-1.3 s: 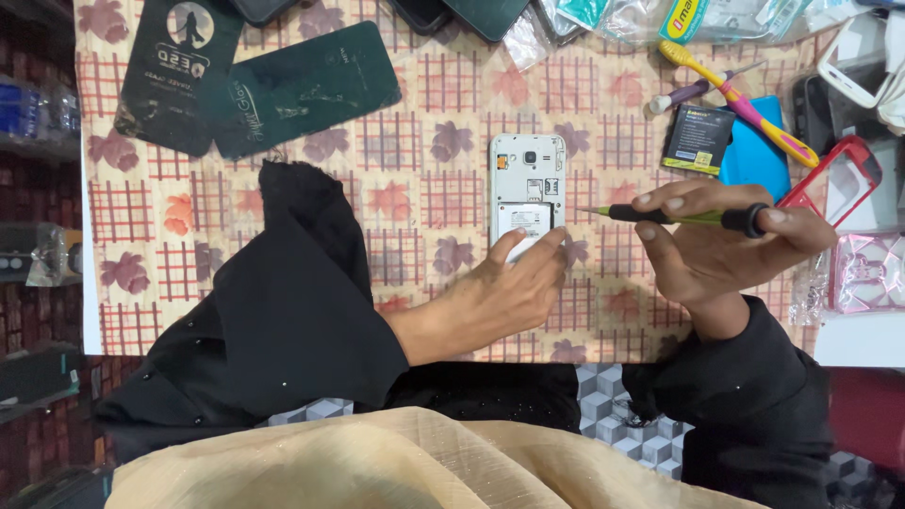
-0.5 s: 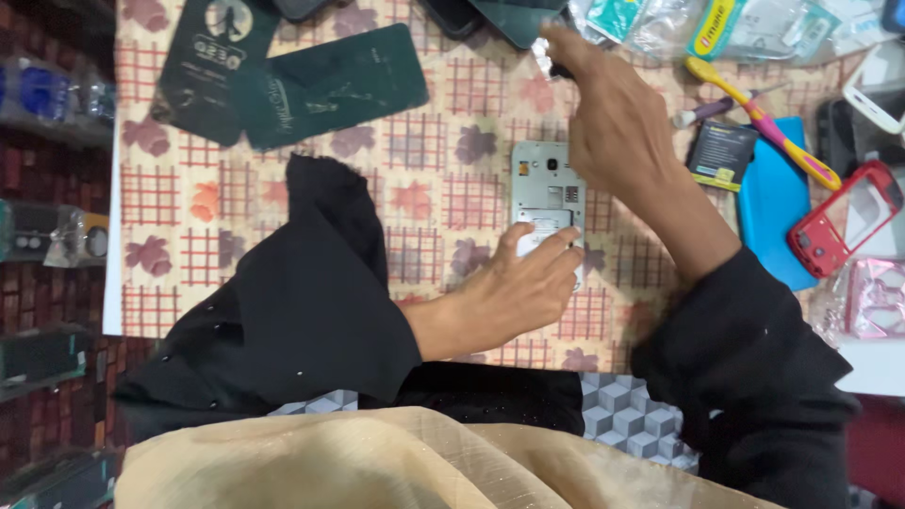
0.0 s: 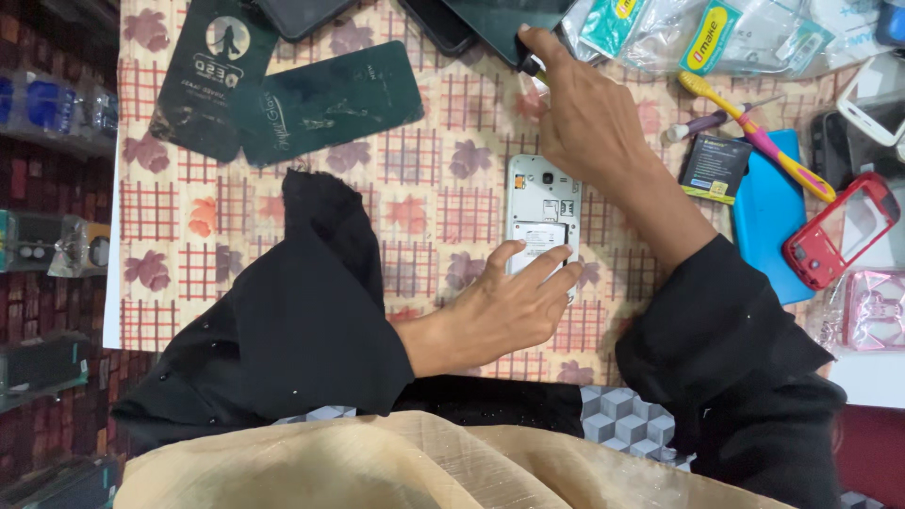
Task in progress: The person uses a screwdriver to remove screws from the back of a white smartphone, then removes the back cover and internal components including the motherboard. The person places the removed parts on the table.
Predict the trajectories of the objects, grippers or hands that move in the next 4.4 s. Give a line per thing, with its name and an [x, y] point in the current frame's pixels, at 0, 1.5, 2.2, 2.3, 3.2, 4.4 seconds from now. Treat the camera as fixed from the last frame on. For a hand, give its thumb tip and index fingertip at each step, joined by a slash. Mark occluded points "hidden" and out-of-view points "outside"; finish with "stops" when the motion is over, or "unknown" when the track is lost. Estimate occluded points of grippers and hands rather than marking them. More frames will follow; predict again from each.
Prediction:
black and green screwdriver: [533, 66] [594, 69] [663, 164] [663, 167] [663, 181] [645, 204]
left hand: [543, 306]/[547, 294] [544, 298]/[548, 272] [529, 299]/[541, 269] [533, 296]/[545, 264] [554, 307]/[568, 283] [484, 194]/[504, 155]
right hand: [541, 98]/[537, 26] [610, 103]/[627, 22] [649, 182]/[731, 121] [642, 186]/[730, 126] [644, 195]/[743, 143] [615, 213]/[706, 196]

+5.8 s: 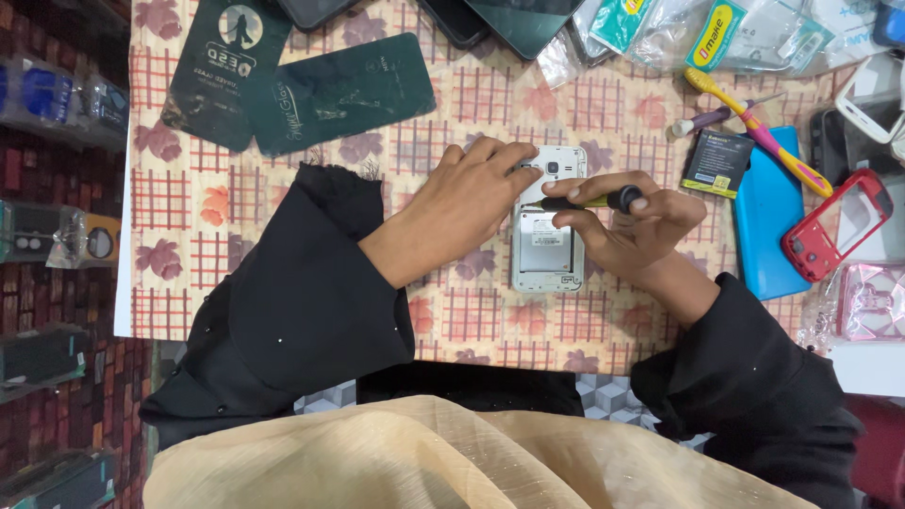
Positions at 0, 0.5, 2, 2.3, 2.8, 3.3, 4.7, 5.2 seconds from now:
black and green screwdriver: [587, 202] [585, 204] [582, 206] [579, 181] [569, 200] [588, 195] [612, 157] [610, 152]
right hand: [560, 214]/[628, 204] [557, 217]/[625, 205] [550, 221]/[619, 200] [547, 202]/[608, 179] [545, 206]/[597, 189] [558, 198]/[623, 182] [591, 167]/[655, 139] [580, 175]/[647, 138]

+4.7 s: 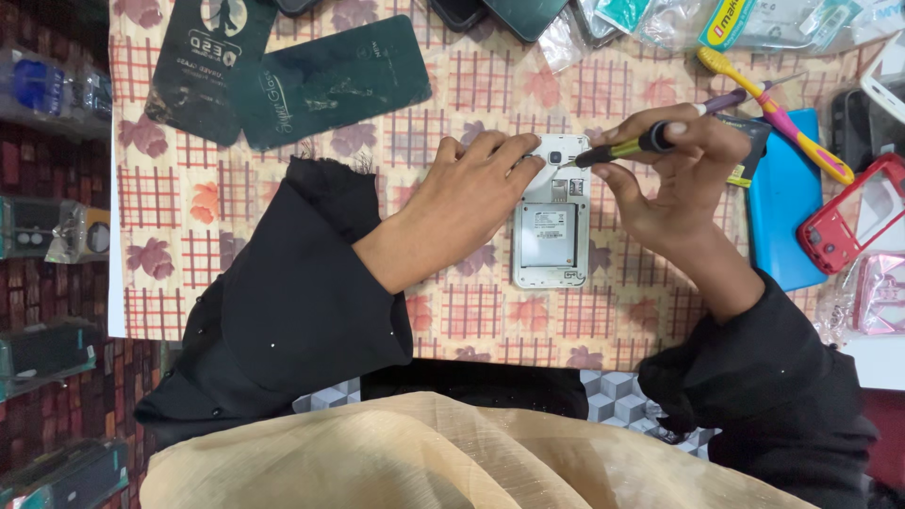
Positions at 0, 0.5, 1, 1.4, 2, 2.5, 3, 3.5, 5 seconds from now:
black and green screwdriver: [619, 150] [617, 145] [624, 148] [622, 149] [618, 153] [625, 141] [625, 147] [655, 176] [623, 262]
left hand: [495, 199]/[533, 158] [494, 201]/[533, 158] [496, 203]/[533, 158] [495, 203]/[534, 157] [495, 206]/[532, 159] [495, 205]/[534, 160] [495, 206]/[534, 160] [527, 254]/[529, 160] [527, 237]/[531, 147]
right hand: [597, 160]/[667, 131] [586, 168]/[658, 130] [581, 162]/[662, 128] [577, 164]/[655, 132] [587, 164]/[641, 128] [595, 156]/[663, 124] [588, 160]/[656, 129] [607, 191]/[700, 158] [614, 283]/[657, 258]

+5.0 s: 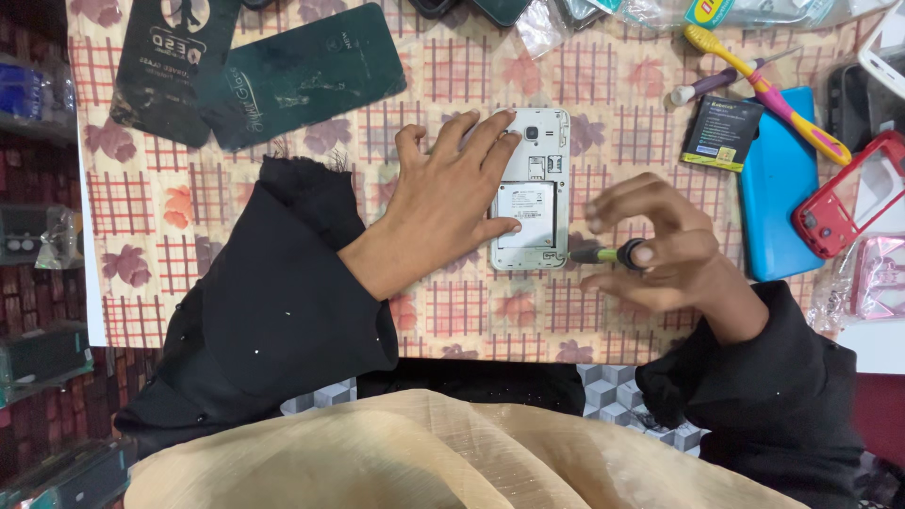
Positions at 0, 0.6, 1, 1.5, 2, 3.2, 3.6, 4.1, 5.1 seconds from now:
black and green screwdriver: [604, 256] [611, 252] [607, 262] [611, 256] [605, 256] [718, 200] [712, 187] stops
left hand: [509, 231]/[510, 138] [506, 231]/[503, 139] [505, 230]/[503, 138] [503, 230]/[503, 139] [504, 233]/[504, 140] [535, 244]/[546, 250] [551, 250]/[561, 241] [559, 251]/[569, 239] [553, 262]/[546, 252]
right hand: [596, 277]/[636, 252] [618, 281]/[650, 242] [599, 288]/[648, 267] [608, 270]/[650, 240] [583, 265]/[631, 239] [649, 201]/[796, 200] [649, 185]/[789, 179] [647, 180]/[779, 171] [642, 187]/[773, 180]

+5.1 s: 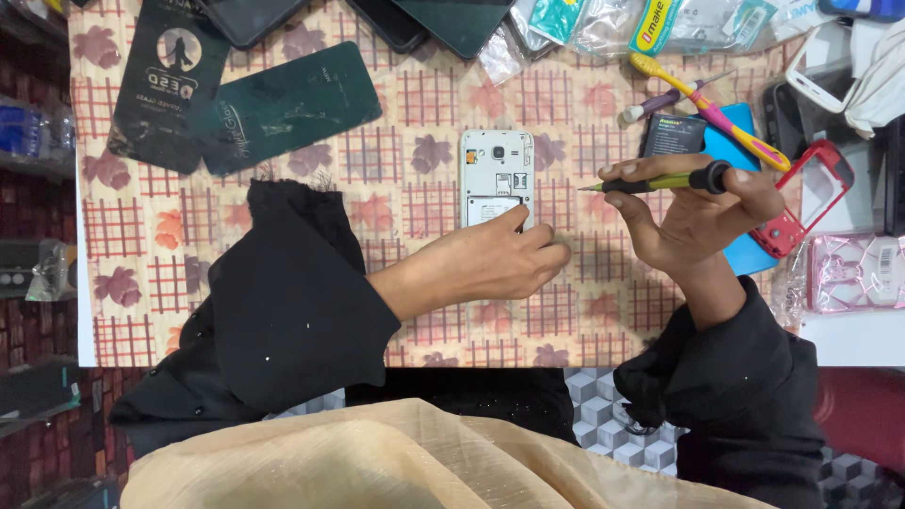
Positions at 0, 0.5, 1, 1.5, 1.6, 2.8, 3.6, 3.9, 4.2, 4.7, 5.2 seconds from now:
black and green screwdriver: [662, 182] [658, 182] [606, 162] [567, 151] [566, 175] [594, 204] [594, 204] [594, 204] [594, 204] [594, 204] hidden
white smartphone rear housing: [496, 199] [498, 199] [502, 202] [502, 202] [501, 201] [514, 202] [515, 200] [519, 204] [514, 211] [516, 208] [540, 197]
left hand: [533, 265]/[526, 256] [533, 265]/[537, 252] [445, 214]/[455, 195] [435, 195]/[426, 169] [480, 203]/[465, 131] [507, 227]/[491, 116] [499, 173]/[487, 120] [484, 157]/[486, 131] [481, 165]/[476, 151] [475, 167]/[480, 148] [492, 153]/[500, 143]
right hand: [608, 188]/[714, 171] [605, 184]/[709, 165] [591, 177]/[609, 135] [576, 166]/[577, 119] [557, 179]/[564, 125] [520, 221]/[549, 124] [520, 210]/[544, 116] [525, 228]/[569, 116] [527, 242]/[568, 128] [537, 211]/[562, 126] [565, 181]/[590, 104]

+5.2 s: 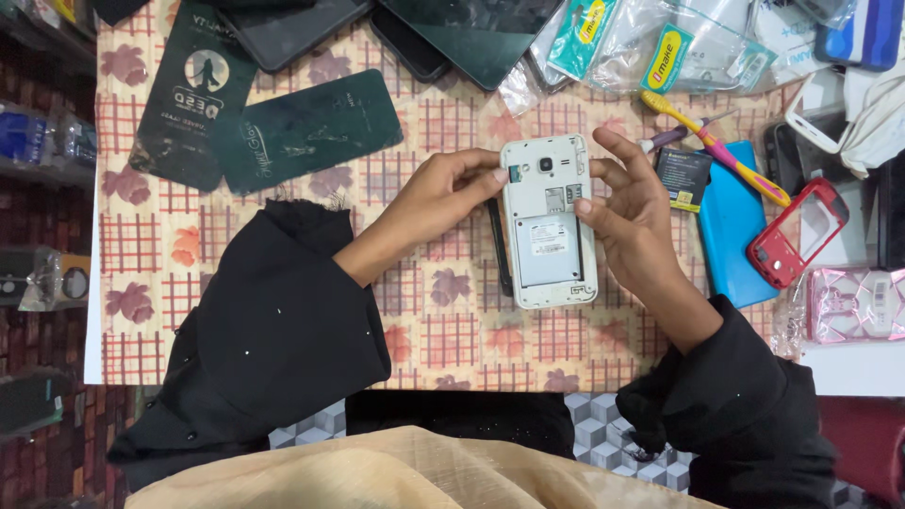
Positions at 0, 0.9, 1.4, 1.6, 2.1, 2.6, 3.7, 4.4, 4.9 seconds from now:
white smartphone rear housing: [549, 221] [537, 223] [536, 226] [539, 223] [540, 223] [536, 215] [402, 156] [413, 208] [415, 186]
phone body with blue motherboard: [502, 247] hidden hidden [492, 163] [489, 160] [484, 163] [533, 211] stops
left hand: [504, 177]/[510, 167] [518, 238]/[505, 186] [522, 239]/[507, 188] [524, 236]/[500, 166] [516, 232]/[509, 166] [513, 218]/[508, 163] [407, 171]/[410, 150] [402, 240]/[423, 178] [391, 224]/[418, 162]
right hand: [575, 206]/[598, 133] [539, 226]/[561, 179] [542, 229]/[563, 169] [542, 224]/[570, 164] [544, 225]/[580, 170] [576, 205]/[570, 159] [561, 216]/[579, 151] stops

